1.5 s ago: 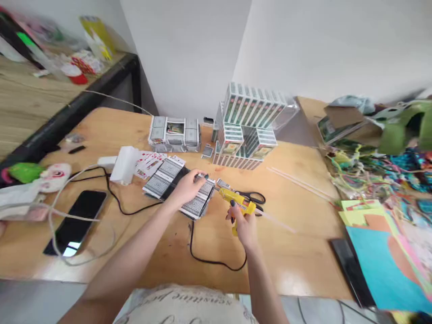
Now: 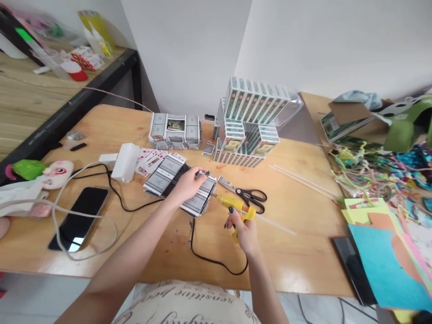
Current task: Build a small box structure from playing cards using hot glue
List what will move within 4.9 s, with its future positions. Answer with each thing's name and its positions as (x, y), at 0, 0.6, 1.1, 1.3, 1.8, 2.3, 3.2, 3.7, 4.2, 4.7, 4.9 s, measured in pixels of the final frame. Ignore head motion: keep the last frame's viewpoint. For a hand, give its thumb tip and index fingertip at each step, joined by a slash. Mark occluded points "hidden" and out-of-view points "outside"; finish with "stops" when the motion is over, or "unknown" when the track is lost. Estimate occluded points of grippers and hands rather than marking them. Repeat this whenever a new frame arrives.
yellow hot glue gun: (237, 206) (236, 210) (235, 212) (235, 213) (231, 218) (230, 222) (260, 200) (272, 192) stops
right hand: (231, 209)/(229, 224) (232, 212)/(230, 229) (230, 214)/(230, 229) (229, 216)/(230, 233) (226, 221)/(227, 237) (223, 225)/(227, 243) unknown

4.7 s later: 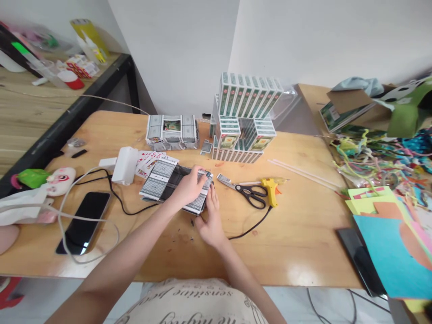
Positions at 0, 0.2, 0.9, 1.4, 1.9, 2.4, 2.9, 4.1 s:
right hand: (200, 218)/(208, 188) (201, 218)/(207, 187) (202, 218)/(207, 186) (202, 218)/(207, 186) (204, 217)/(207, 186) (210, 205)/(217, 185) (202, 208)/(214, 184) (201, 204)/(210, 184)

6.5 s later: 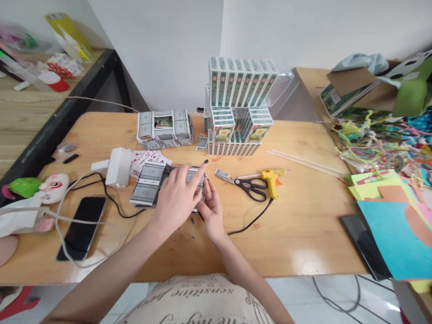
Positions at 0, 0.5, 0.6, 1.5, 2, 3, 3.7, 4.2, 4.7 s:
left hand: (198, 187)/(205, 165) (198, 189)/(213, 176) (198, 190)/(212, 179) (183, 182)/(190, 180) (197, 183)/(205, 169) (202, 172)/(206, 168) (202, 169)/(206, 164) (201, 181)/(207, 168) (196, 180)/(207, 168)

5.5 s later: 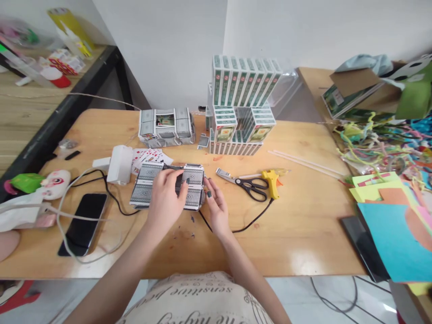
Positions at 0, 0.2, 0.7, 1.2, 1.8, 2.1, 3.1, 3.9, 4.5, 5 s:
open playing-card box with dark interior: (167, 186) (167, 186) (165, 199) (179, 178) (182, 176) (181, 177) (181, 176) (179, 177) (180, 176) (179, 174)
left hand: (186, 181)/(184, 170) (190, 185)/(185, 172) (189, 186)/(184, 201) (200, 179)/(194, 191) (190, 207)/(201, 188) (189, 205)/(200, 190) (194, 209)/(204, 187) (194, 208)/(202, 190) (194, 206)/(203, 187) (203, 228)/(210, 223)
right hand: (208, 196)/(209, 179) (201, 200)/(208, 180) (212, 190)/(208, 183) (202, 207)/(204, 187) (197, 208)/(200, 188) (197, 208)/(201, 189) (200, 204)/(198, 201) (204, 205)/(205, 205) (209, 206)/(211, 204) (212, 201)/(214, 204)

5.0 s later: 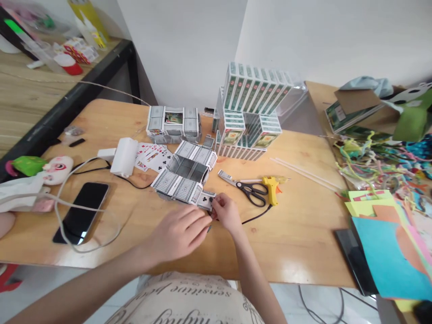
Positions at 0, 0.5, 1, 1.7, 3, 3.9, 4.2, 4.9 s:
left hand: (204, 227)/(210, 222) (202, 206)/(199, 215) (208, 213)/(204, 216) (209, 210)/(204, 211) (208, 220)/(208, 197) (205, 212)/(211, 201) (204, 213)/(209, 198) (203, 215)/(207, 209)
right hand: (213, 201)/(215, 205) (210, 202)/(211, 207) (208, 200)/(212, 211) (209, 199)/(212, 209) (214, 197)/(213, 201) (206, 163)/(193, 156) (177, 123)/(171, 105) (225, 203)/(224, 201)

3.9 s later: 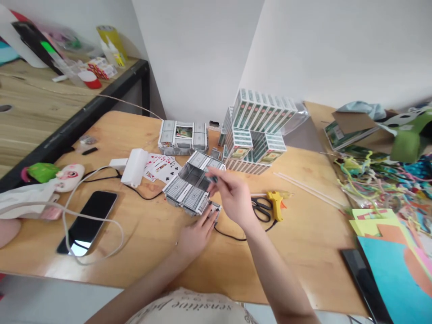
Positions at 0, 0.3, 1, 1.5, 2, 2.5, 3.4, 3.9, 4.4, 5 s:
yellow hot glue gun: (275, 201) (275, 201) (275, 201) (276, 199) (294, 209) (249, 212) (226, 215) (227, 214) (229, 212) (229, 210)
left hand: (211, 226)/(216, 214) (210, 226)/(216, 211) (210, 229)/(214, 223) (210, 228)/(213, 222) (211, 227)/(213, 219) (201, 213)/(208, 197) (193, 212)/(205, 196) (201, 211)/(211, 199) stops
right hand: (219, 178)/(207, 171) (191, 139)/(186, 122) (232, 217)/(230, 215) (272, 204)/(282, 201) (287, 209)/(291, 204) (238, 214)/(239, 214) (206, 217)/(215, 210) (206, 216)/(217, 202) (208, 215)/(217, 201) (210, 212)/(214, 203)

